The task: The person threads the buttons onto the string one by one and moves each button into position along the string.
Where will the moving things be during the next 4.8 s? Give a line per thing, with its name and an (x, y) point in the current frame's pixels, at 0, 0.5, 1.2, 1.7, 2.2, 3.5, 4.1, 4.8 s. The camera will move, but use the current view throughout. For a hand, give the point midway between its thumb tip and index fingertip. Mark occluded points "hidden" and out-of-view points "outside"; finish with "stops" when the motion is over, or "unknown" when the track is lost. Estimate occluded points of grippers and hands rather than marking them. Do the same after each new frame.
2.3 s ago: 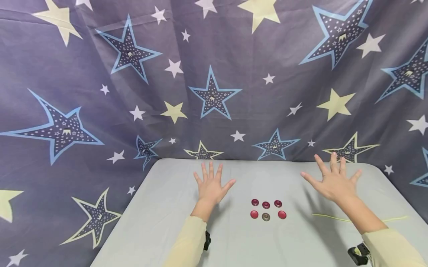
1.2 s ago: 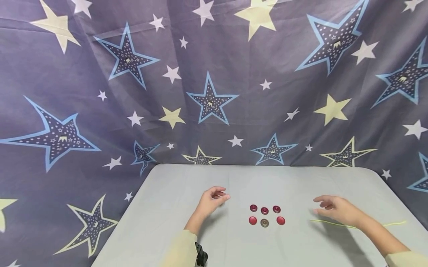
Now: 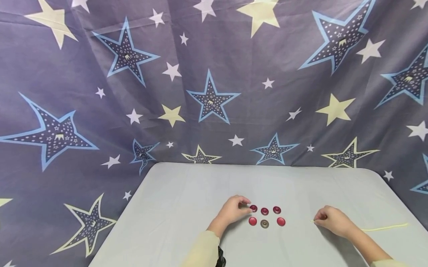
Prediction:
yellow string: (367, 230) (358, 226) (347, 223) (343, 223) (343, 224) (356, 225) (356, 228) (352, 228)
dark red button: (253, 208) (253, 208) (254, 208) (254, 208) (253, 208) (241, 203) (241, 210) (245, 214)
left hand: (246, 206) (250, 207) (251, 208) (251, 209) (250, 208) (239, 203) (238, 210) (242, 214)
right hand: (310, 221) (303, 217) (289, 209) (282, 206) (281, 206) (287, 211) (285, 216) (282, 220)

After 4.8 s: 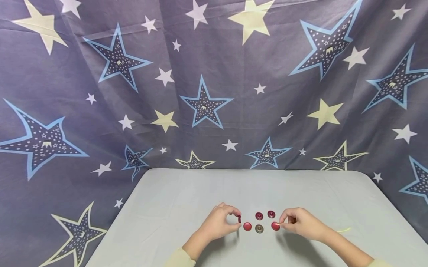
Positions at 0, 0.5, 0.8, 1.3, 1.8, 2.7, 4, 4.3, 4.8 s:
yellow string: (341, 231) (336, 233) (336, 232) (333, 233) (327, 235) (323, 236) stops
dark red button: (239, 219) (241, 220) (245, 221) (251, 225) (257, 229) stops
left hand: (236, 220) (238, 220) (242, 221) (248, 225) (252, 228) (256, 231) stops
right hand: (276, 224) (273, 226) (272, 227) (269, 229) (265, 231) (262, 233) (260, 230) stops

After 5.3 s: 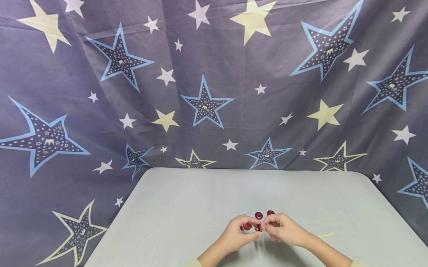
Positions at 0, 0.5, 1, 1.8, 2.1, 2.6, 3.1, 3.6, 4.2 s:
dark red button: (259, 228) (259, 228) (261, 231) (261, 229) (260, 229) (262, 233) (265, 235) (268, 236) (271, 239)
right hand: (258, 229) (257, 229) (259, 229) (258, 232) (256, 229) (257, 233) (260, 235) (263, 236) (267, 239)

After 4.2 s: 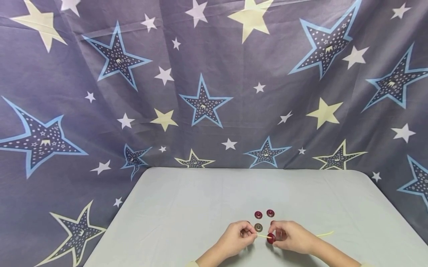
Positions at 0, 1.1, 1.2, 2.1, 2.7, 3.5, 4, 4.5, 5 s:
yellow string: (320, 235) (273, 236) (273, 236) (276, 236) (282, 236) (289, 235) (291, 234) stops
dark red button: (271, 238) (277, 237) (278, 236) (282, 235) (287, 235) (295, 235) (298, 234) (301, 232) (306, 230)
right hand: (266, 239) (272, 237) (272, 237) (277, 237) (282, 236) (290, 235) (293, 235) (296, 233) (301, 231)

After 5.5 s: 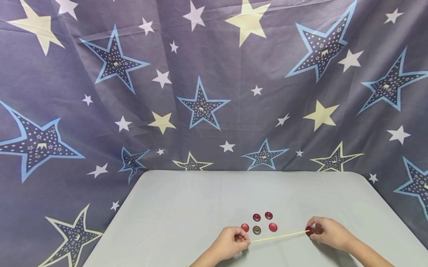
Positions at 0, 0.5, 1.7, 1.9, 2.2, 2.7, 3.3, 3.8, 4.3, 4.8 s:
yellow string: (292, 234) (292, 234) (293, 236) (293, 236) (293, 236) (290, 237) (273, 239) (301, 233) stops
right hand: (304, 232) (307, 231) (302, 222) (297, 222) (290, 222) (276, 225) (264, 230) (255, 235) stops

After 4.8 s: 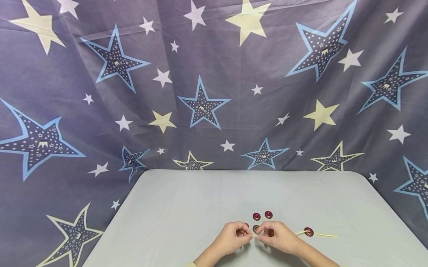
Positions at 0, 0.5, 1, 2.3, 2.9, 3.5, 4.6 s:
bright red button: (247, 225) (247, 225) (247, 225) (243, 226) (241, 223) (238, 221) (233, 218)
left hand: (247, 236) (245, 232) (241, 228) (242, 226) (239, 223) (235, 221) (232, 218)

